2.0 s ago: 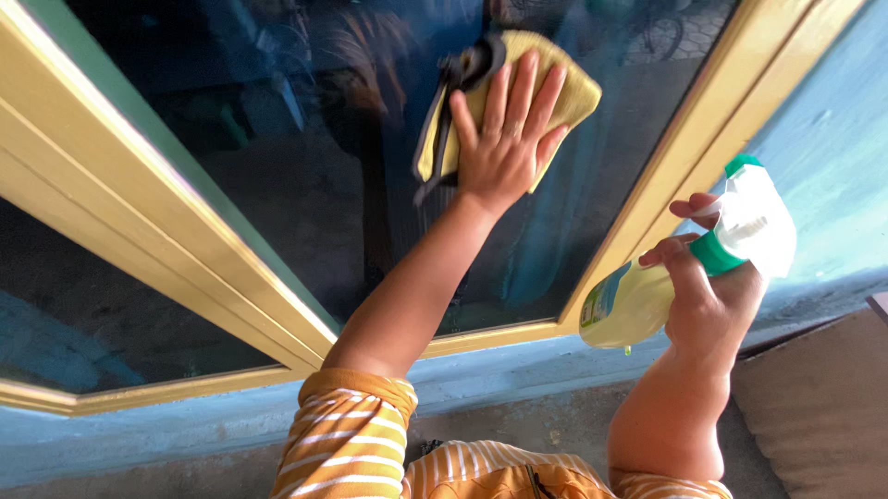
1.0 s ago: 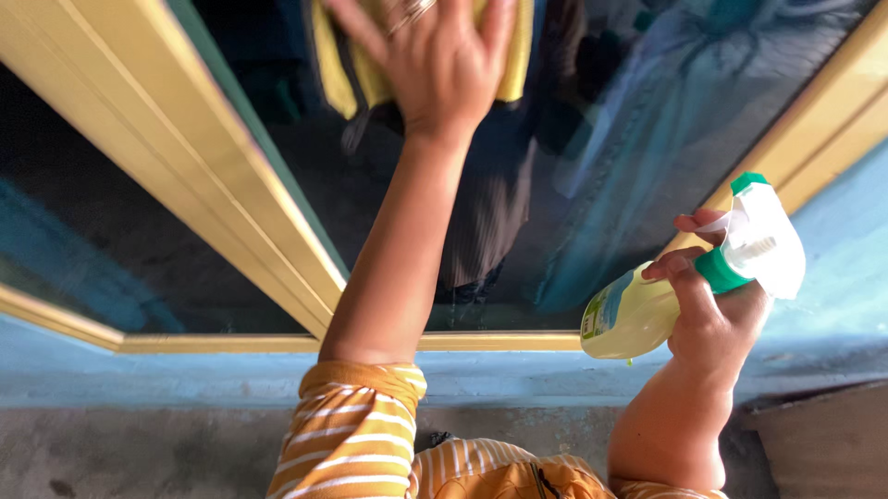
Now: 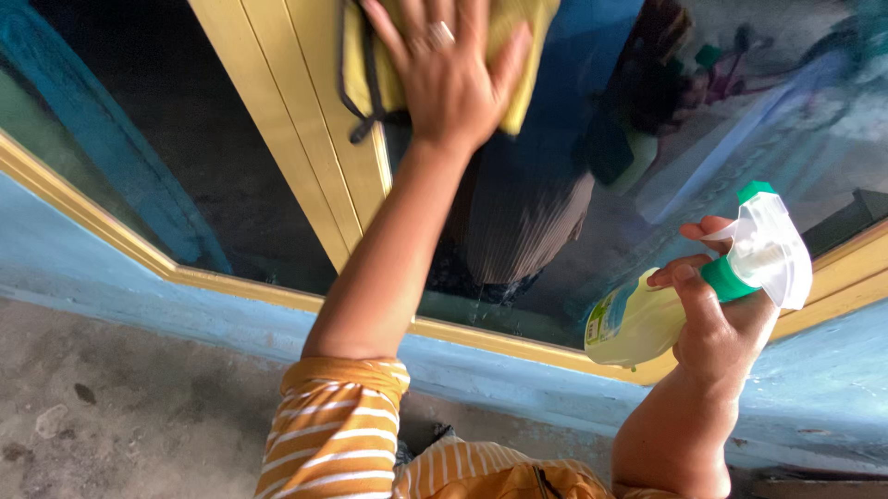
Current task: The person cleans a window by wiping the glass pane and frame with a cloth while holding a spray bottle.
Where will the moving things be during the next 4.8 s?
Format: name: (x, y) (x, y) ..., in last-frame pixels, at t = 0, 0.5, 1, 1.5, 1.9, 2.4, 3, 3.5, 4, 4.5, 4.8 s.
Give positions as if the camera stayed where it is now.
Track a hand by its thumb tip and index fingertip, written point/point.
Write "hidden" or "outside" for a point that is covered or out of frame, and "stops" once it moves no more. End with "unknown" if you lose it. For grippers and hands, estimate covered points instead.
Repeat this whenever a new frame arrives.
yellow cloth with black trim: (444, 49) (404, 48) (354, 60) (513, 71) outside outside outside (684, 52) (728, 62) (802, 53) (845, 57)
spray bottle with green nozzle: (690, 294) (694, 288) (674, 271) (660, 292) (650, 295) (685, 312) (776, 326) (808, 327) (836, 342) (865, 350) (846, 272)
left hand: (532, 39)/outside (487, 31)/outside (419, 29)/outside (583, 114)/(593, 35) outside outside outside (778, 55)/outside (809, 67)/outside outside (870, 110)/outside
right hand: (687, 278)/(716, 234) (688, 266)/(714, 226) (664, 244)/(691, 204) (656, 273)/(695, 230) (648, 278)/(683, 236) (682, 293)/(721, 252) (767, 310)/(815, 258) (790, 308)/(827, 260) (818, 318)/(864, 272) (849, 324)/outside (814, 250)/outside

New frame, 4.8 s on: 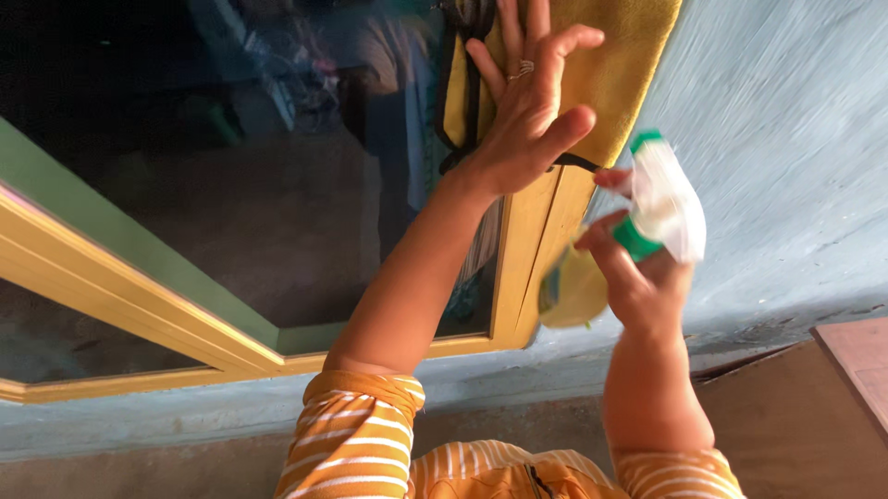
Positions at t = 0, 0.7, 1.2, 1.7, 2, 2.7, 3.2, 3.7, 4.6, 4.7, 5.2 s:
yellow cloth with black trim: (562, 72) (550, 54) (570, 46) (531, 110) (565, 34) (487, 87) (473, 51) (503, 29) (539, 106) (571, 81) (506, 97)
spray bottle with green nozzle: (622, 244) (533, 155) (463, 167) (352, 258) (335, 263) (298, 267) (252, 264) (254, 275) (249, 269) stops
left hand: (585, 115)/(586, 33) (573, 169)/(575, 93) (479, 146)/(492, 64) (369, 223)/(325, 184) (357, 238)/(306, 194) (306, 231)/(279, 196) (267, 236)/(242, 204) (257, 241)/(241, 207) (252, 236)/(249, 213) (251, 236)/(249, 212) (245, 235)/(240, 206)
right hand: (596, 231)/(630, 171) (494, 155)/(548, 93) (517, 60)/outside (467, 105)/(539, 51) (502, 29)/outside (453, 73)/(507, 20) (422, 56)/(471, 0) (439, 7)/outside (489, 88)/(567, 54) (524, 46)/(606, 20) (446, 84)/(519, 43)

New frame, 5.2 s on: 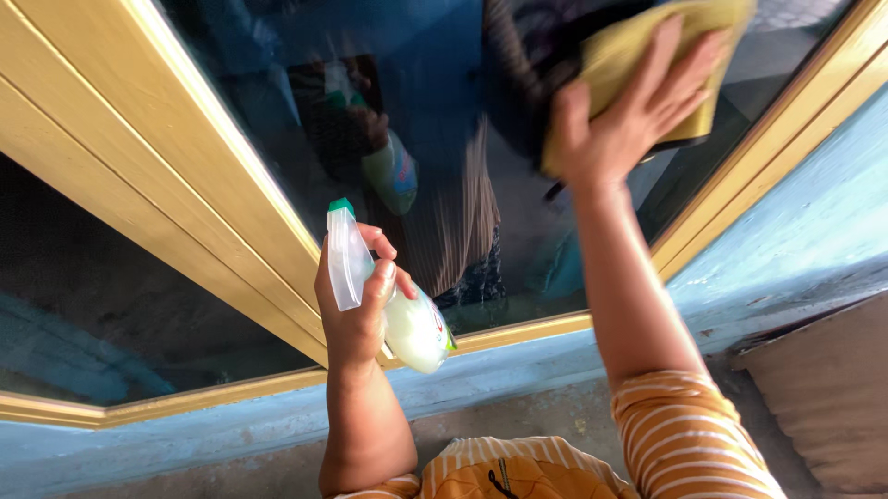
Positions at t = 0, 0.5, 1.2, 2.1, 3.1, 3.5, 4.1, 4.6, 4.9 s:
yellow cloth with black trim: (645, 83) (630, 70) (716, 30) (688, 50) outside (649, 10) outside (631, 15) (507, 72)
spray bottle with green nozzle: (390, 294) (408, 275) (400, 276) (388, 284) (399, 300) (406, 304) (395, 306) (393, 308) (393, 313)
left hand: (386, 265)/(375, 234) (409, 238)/(396, 212) (407, 241)/(398, 222) (395, 249)/(384, 230) (401, 264)/(386, 244) (408, 269)/(390, 251) (397, 268)/(378, 251) (396, 270)/(377, 250) (394, 278)/(375, 257)
right hand: (569, 77)/(666, 22) (535, 81)/outside (651, 31)/outside (627, 57)/(733, 7) (477, 1)/outside (568, 15)/outside outside outside (439, 108)/(485, 27)

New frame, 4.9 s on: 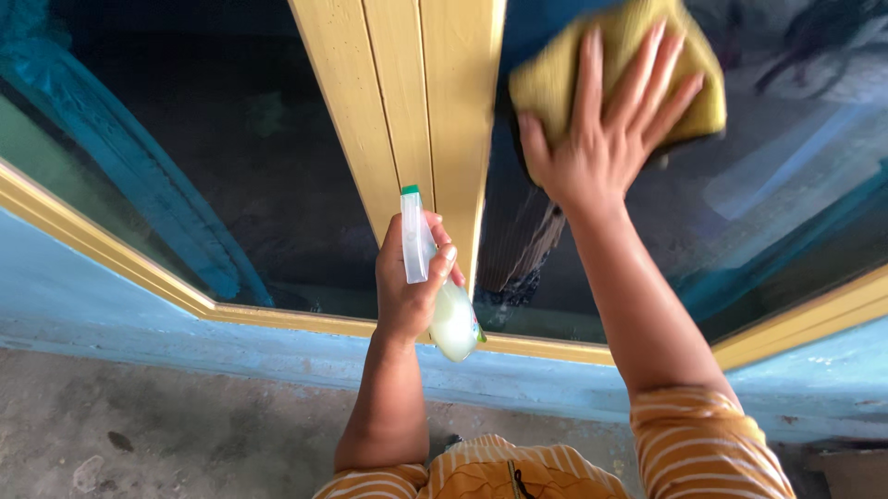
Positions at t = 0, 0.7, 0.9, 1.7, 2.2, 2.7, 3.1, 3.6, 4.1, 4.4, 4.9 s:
yellow cloth with black trim: (620, 86) (659, 108) (720, 43) (624, 88) (609, 85) (720, 66) (772, 75) (746, 82) (697, 78) (688, 89) (620, 115)
spray bottle with green nozzle: (440, 280) (433, 275) (441, 265) (439, 262) (433, 265) (416, 258) (402, 251) (398, 248) (397, 250) (398, 250) (405, 259)
left hand: (451, 249)/(439, 225) (445, 242)/(430, 216) (455, 234)/(439, 211) (453, 230)/(439, 201) (444, 231)/(432, 204) (432, 228)/(424, 203) (418, 223)/(413, 199) (410, 221)/(407, 195) (410, 221)/(405, 198) (412, 222)/(405, 198) (420, 232)/(413, 207)
right hand: (541, 104)/(612, 36) (568, 124)/(641, 44) (616, 37)/outside (531, 124)/(597, 39) (522, 112)/(596, 29) (654, 44)/outside (739, 25)/(873, 1) (693, 50)/(824, 21) (630, 60)/(752, 21) (620, 63)/(752, 27) (543, 111)/(652, 60)

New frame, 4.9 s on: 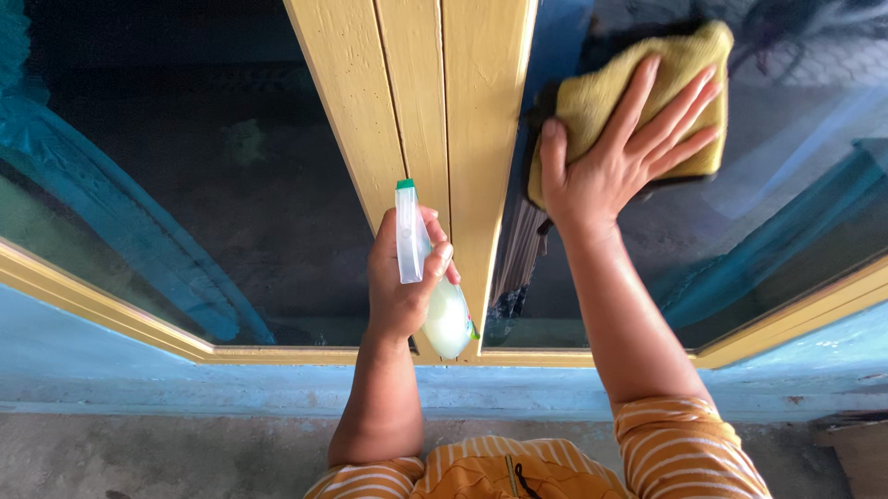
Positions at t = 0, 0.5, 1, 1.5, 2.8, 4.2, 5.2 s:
yellow cloth with black trim: (634, 114) (657, 94) (756, 45) (657, 87) (615, 66) (604, 108) (751, 69)
spray bottle with green nozzle: (434, 277) (429, 278) (432, 278) (433, 277) (402, 293) (373, 293) (422, 267)
left hand: (447, 249)/(436, 224) (441, 248)/(431, 223) (444, 250)/(436, 226) (448, 250)/(437, 224) (417, 264)/(406, 238) (390, 266)/(384, 241) (440, 243)/(434, 215)
right hand: (556, 116)/(662, 58) (585, 87)/(697, 26) outside (582, 80)/(692, 17) (542, 40)/outside (569, 110)/(655, 65) (702, 46)/(825, 14)

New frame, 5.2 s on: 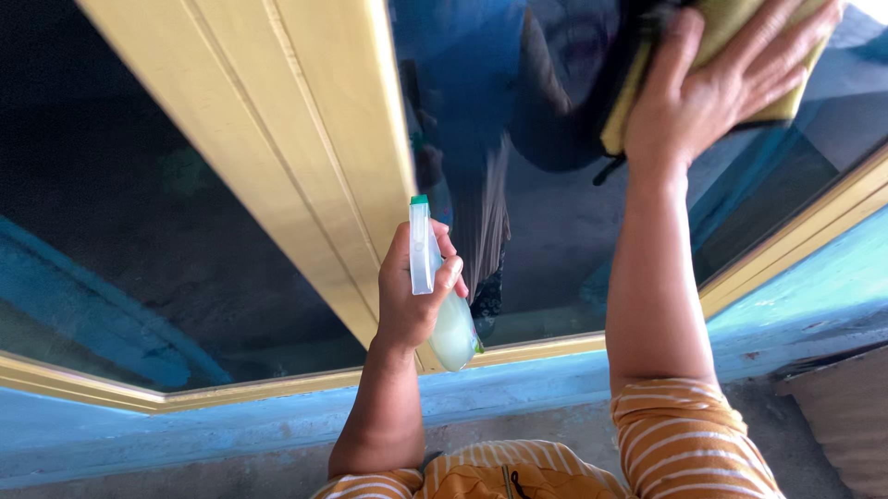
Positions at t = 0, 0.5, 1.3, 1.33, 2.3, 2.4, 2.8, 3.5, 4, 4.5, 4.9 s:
yellow cloth with black trim: (721, 58) (707, 44) (758, 63) (744, 71) (689, 79) (724, 68) (614, 119) (665, 85) (633, 81) (573, 99) (679, 90)
spray bottle with green nozzle: (443, 290) (461, 288) (464, 293) (462, 291) (453, 287) (450, 290) (437, 291) (427, 293) stops
left hand: (457, 263)/(446, 235) (475, 261)/(462, 236) (477, 263)/(465, 240) (476, 262)/(464, 239) (468, 260)/(460, 234) (464, 263)/(456, 238) (449, 264)/(442, 236) (443, 271)/(435, 237) stops
right hand: (674, 41)/(781, 2) (641, 37)/outside (722, 49)/(818, 17) (709, 62)/(801, 31) (664, 74)/(706, 50) (702, 49)/(756, 19) (546, 129)/(624, 100) (622, 67)/(720, 43) (576, 85)/(665, 48) (508, 117)/(589, 75) (655, 80)/(740, 64)

